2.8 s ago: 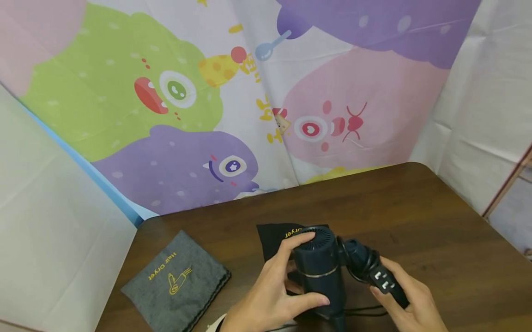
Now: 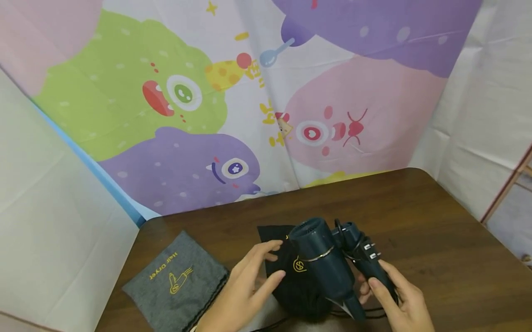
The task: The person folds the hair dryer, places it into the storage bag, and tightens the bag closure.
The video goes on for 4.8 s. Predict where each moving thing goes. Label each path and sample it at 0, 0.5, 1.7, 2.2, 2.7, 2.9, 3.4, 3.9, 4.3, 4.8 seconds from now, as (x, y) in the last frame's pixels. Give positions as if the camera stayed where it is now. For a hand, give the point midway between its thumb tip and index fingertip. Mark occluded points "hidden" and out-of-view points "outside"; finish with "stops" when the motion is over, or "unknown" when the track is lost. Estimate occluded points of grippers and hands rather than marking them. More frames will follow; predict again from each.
dark teal folding hair dryer: (339, 264) (334, 265) (333, 266) (333, 267) (334, 266) (332, 268) (307, 291) (286, 296) (287, 272) (287, 308)
gray drawstring storage bag: (176, 282) (176, 282) (183, 281) (200, 256) (243, 247) (244, 249) (250, 250) (245, 249) (233, 242) (238, 252)
left hand: (280, 252) (234, 275) (191, 273) (188, 240) (217, 230) (220, 234) (234, 241) (239, 247) (236, 254) (242, 266)
right hand: (360, 265) (356, 263) (353, 263) (353, 264) (354, 263) (353, 264) (332, 274) (306, 269) (302, 255) (301, 274)

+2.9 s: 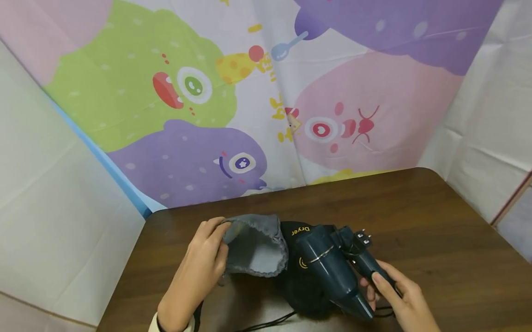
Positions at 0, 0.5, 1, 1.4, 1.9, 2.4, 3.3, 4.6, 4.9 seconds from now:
dark teal folding hair dryer: (339, 266) (314, 288) (293, 292) (294, 269) (293, 304) (293, 290) (292, 269) (288, 283) (287, 283)
gray drawstring storage bag: (253, 244) (259, 246) (254, 244) (243, 238) (248, 247) (246, 245) (251, 242) (230, 252) (233, 254)
left hand: (228, 229) (242, 237) (246, 242) (244, 249) (249, 261) (253, 268) (240, 263) (262, 261) (265, 263)
right hand: (361, 263) (340, 272) (313, 267) (310, 252) (308, 271) (308, 261) (314, 254) (312, 264) (311, 269)

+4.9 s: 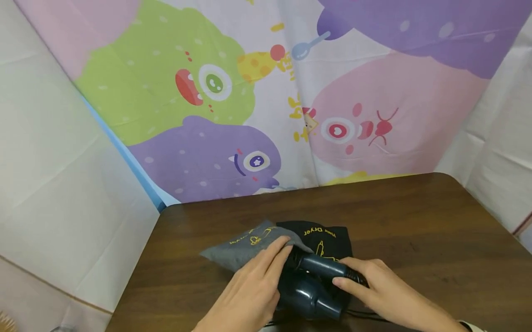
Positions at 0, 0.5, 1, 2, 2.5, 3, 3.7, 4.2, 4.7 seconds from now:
gray drawstring storage bag: (254, 249) (260, 254) (251, 256) (256, 269) (253, 264) (248, 251) (262, 244) (266, 247) (262, 262)
left hand: (281, 260) (293, 277) (283, 260) (280, 268) (282, 268) (287, 270) (293, 278) (276, 274) (253, 306)
right hand: (326, 269) (331, 259) (319, 273) (311, 264) (313, 258) (300, 261) (290, 253) (284, 261) (277, 286)

